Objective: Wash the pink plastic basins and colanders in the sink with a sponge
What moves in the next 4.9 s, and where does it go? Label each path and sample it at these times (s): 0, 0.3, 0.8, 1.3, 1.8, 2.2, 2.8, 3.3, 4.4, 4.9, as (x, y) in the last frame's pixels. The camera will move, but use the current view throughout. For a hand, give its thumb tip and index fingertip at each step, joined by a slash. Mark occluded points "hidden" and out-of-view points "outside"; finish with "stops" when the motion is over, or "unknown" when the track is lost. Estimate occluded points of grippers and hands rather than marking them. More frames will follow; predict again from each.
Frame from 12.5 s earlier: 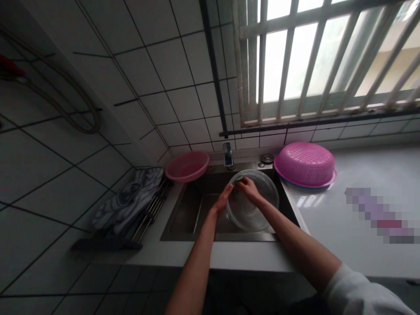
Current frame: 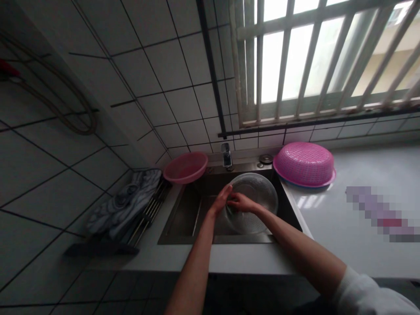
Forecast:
green sponge: (230, 204) (237, 189) (230, 191) (228, 194) (237, 187) (235, 190) (230, 193) (228, 201) (235, 188) (228, 196)
right hand: (229, 200)/(229, 202) (236, 184)/(237, 187) (230, 192)/(230, 193) (227, 197)/(228, 198) (235, 184)/(236, 187) (233, 186)/(232, 189) (230, 193)/(230, 196) (229, 198)/(227, 198) (234, 188)/(234, 190) (229, 194)/(231, 196)

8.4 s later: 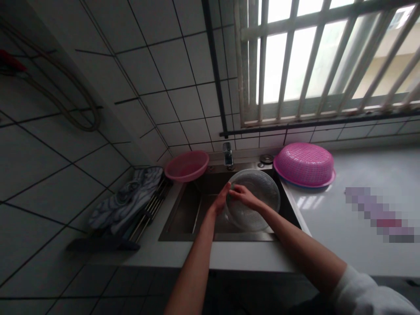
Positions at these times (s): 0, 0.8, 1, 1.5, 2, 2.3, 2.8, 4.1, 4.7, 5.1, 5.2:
clear plastic basin: (253, 200) (254, 200) (253, 200) (255, 200) (254, 200) (254, 199) (254, 192) (251, 200) stops
green sponge: (231, 190) (234, 191) (236, 189) (241, 185) (234, 187) (239, 182) (236, 182) (229, 198) (238, 183) (237, 185) (232, 189)
right hand: (231, 191)/(232, 193) (232, 189)/(234, 191) (235, 186)/(236, 189) (241, 181)/(241, 183) (234, 187)/(234, 189) (238, 180)/(239, 184) (234, 187)/(234, 188) (228, 195)/(230, 197) (236, 182)/(236, 185) (235, 183)/(235, 187) (232, 188)/(232, 191)

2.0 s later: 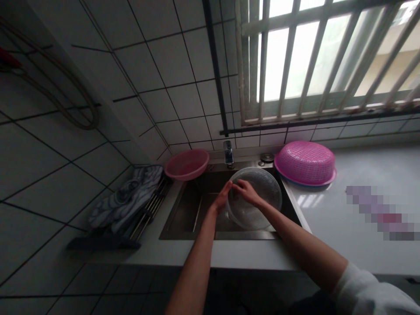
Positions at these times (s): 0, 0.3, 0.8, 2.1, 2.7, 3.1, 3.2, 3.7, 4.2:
green sponge: (234, 186) (239, 181) (237, 181) (229, 196) (238, 182) (237, 184) (232, 188) (228, 196) (229, 192)
right hand: (234, 186)/(234, 188) (239, 179)/(239, 183) (234, 186)/(234, 187) (228, 194)/(230, 196) (236, 181)/(236, 184) (236, 182)/(236, 186) (233, 187)/(233, 190) (228, 194)/(230, 196) (230, 191)/(230, 193)

